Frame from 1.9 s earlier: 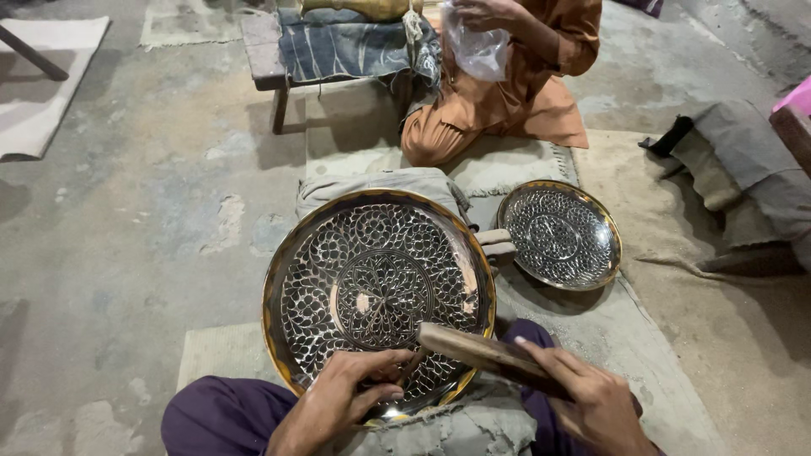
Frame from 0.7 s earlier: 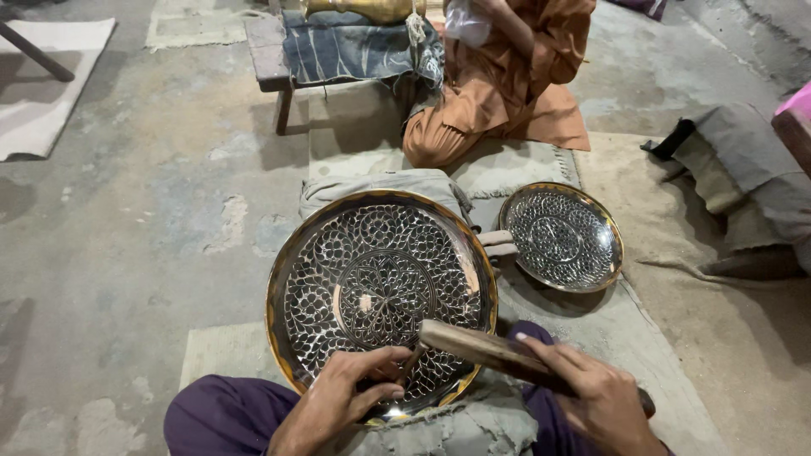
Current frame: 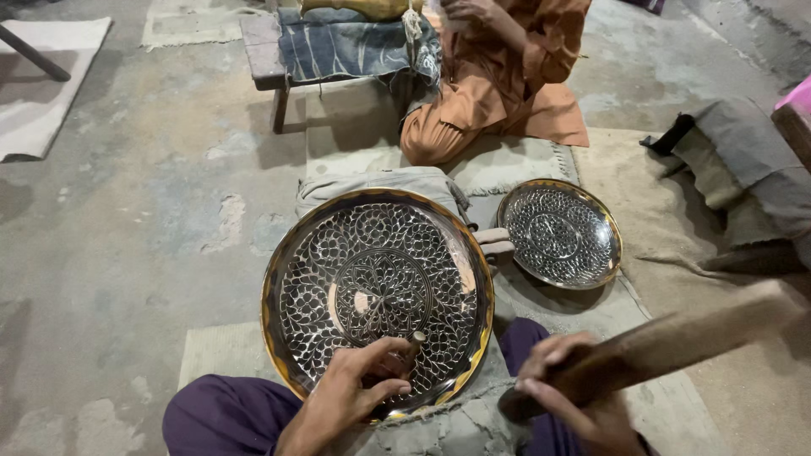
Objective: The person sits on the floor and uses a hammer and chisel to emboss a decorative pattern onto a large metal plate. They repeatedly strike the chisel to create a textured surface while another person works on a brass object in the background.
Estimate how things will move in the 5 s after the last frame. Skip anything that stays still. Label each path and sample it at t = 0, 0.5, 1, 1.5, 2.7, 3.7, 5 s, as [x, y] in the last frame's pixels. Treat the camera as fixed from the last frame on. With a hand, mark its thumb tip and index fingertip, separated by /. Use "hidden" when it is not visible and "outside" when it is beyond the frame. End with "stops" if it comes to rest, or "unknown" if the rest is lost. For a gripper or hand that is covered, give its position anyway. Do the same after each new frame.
wooden mallet stick: [659, 348] [530, 304] [520, 312] [523, 318] [585, 372] [512, 311] [527, 326]
right hand: [531, 395]/[549, 361] [540, 362]/[541, 294] [530, 360]/[530, 299] [535, 362]/[537, 305] [541, 401]/[555, 368] [546, 355]/[534, 299] [539, 378]/[535, 320]

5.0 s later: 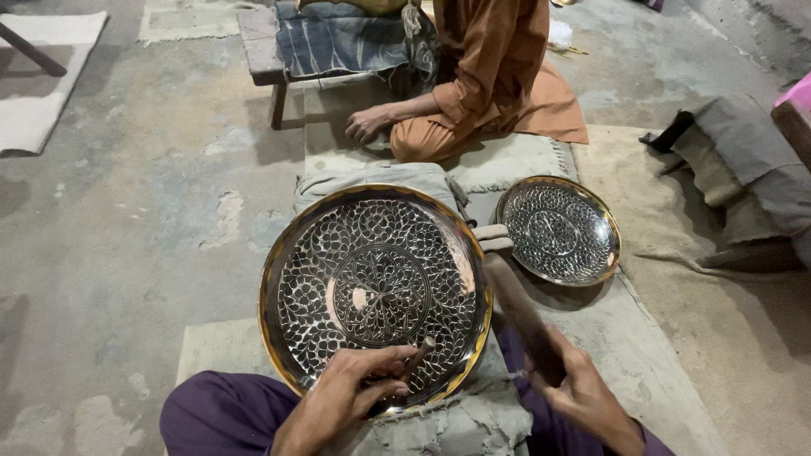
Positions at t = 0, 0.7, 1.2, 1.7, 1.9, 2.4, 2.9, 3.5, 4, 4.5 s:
wooden mallet stick: [526, 323] [535, 343] [526, 362] [578, 354] [551, 318] [514, 311] [513, 303] [533, 298] [538, 296] [531, 335]
right hand: [537, 375]/[533, 316] [536, 391]/[542, 333] [534, 402]/[526, 370] [523, 401]/[528, 383] [543, 378]/[549, 341] [536, 356]/[531, 299] [559, 351]/[532, 281] [546, 346]/[542, 286] [544, 339]/[550, 283] [557, 361]/[530, 306]

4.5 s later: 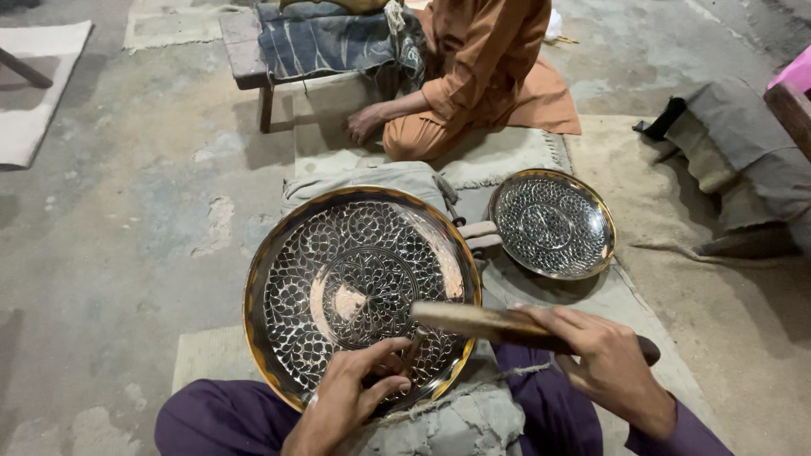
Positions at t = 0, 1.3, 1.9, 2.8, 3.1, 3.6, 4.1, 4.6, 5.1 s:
wooden mallet stick: [526, 331] [517, 317] [527, 303] [521, 348] [521, 344] [520, 355] [517, 355] [516, 349] [528, 325]
right hand: [553, 356]/[524, 302] [547, 355]/[534, 299] [543, 355]/[539, 295] [554, 368]/[524, 321] [549, 369]/[529, 319] [554, 379]/[524, 328] [552, 381]/[521, 331] [544, 388]/[520, 330] [538, 373]/[547, 321]

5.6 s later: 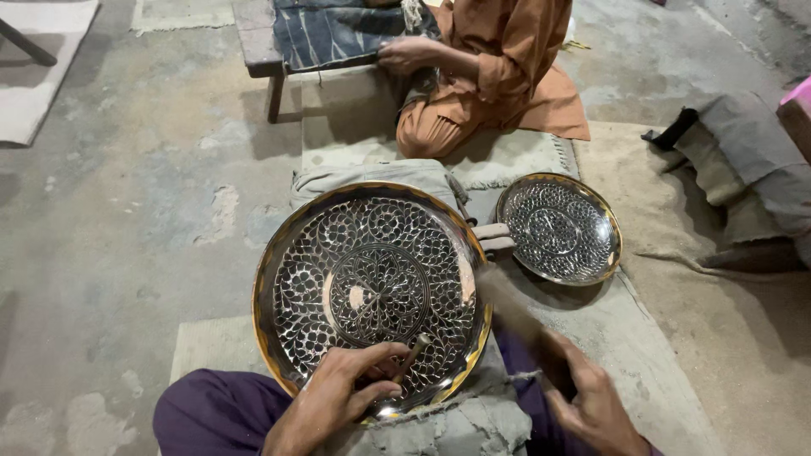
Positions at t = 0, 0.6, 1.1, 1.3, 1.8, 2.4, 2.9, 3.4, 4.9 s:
wooden mallet stick: [532, 334] [519, 363] [535, 335] [534, 342] [535, 352] [525, 376] [596, 326] [526, 309] [512, 355]
small metal chisel: [411, 357] [411, 361] [410, 359] [410, 360] [411, 365] [411, 361] [399, 343] [406, 349] [413, 360]
left hand: [400, 392]/[407, 352] [398, 389]/[408, 351] [396, 388]/[408, 350] [395, 387]/[407, 348] [395, 393]/[409, 353] [392, 386]/[406, 350] [399, 376]/[400, 328] [400, 379]/[407, 337] [404, 387]/[418, 351]
right hand: [545, 385]/[537, 327] [554, 395]/[524, 338] [546, 388]/[545, 331] [552, 385]/[547, 328] [553, 396]/[546, 335] [556, 403]/[538, 354] [504, 390]/[520, 369] [516, 383]/[521, 334] [538, 375]/[517, 323]

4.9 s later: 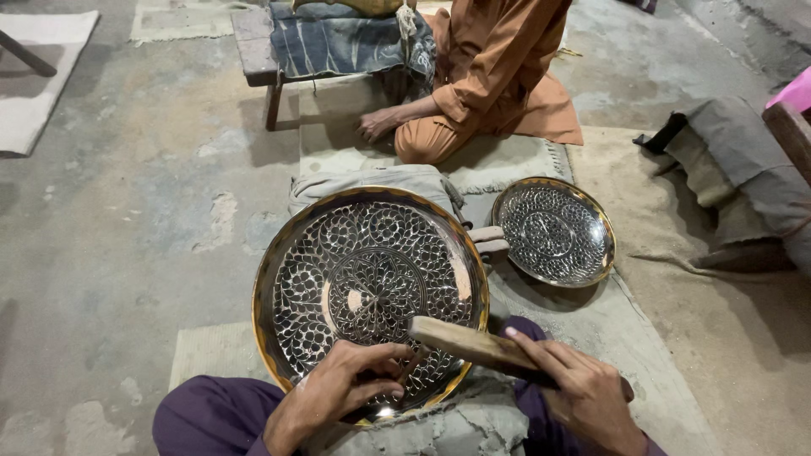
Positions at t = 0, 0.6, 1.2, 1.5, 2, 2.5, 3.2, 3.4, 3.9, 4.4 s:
wooden mallet stick: [509, 357] [525, 348] [523, 368] [524, 370] [509, 354] [507, 364] [522, 358] [537, 349] [523, 355] [524, 349]
right hand: [536, 377]/[514, 325] [533, 391]/[533, 333] [537, 392]/[528, 341] [533, 396]/[529, 340] [539, 389]/[532, 342] [543, 389]/[530, 345] [546, 400]/[533, 347] [542, 395]/[536, 345] [552, 392]/[543, 340] [537, 390]/[535, 347]

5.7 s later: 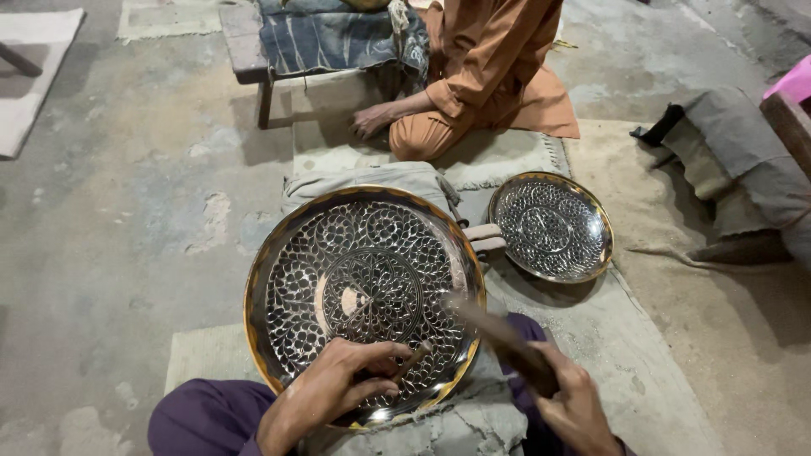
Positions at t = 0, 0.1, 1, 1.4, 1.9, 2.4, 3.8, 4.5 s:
wooden mallet stick: [512, 350] [532, 356] [525, 350] [503, 369] [509, 369] [527, 360] [509, 362] [555, 353]
right hand: [543, 391]/[534, 342] [533, 394]/[538, 336] [531, 382]/[529, 347] [540, 400]/[528, 359] [537, 405]/[528, 361] [545, 406]/[525, 358] [542, 405]/[538, 362] [530, 392]/[536, 364]

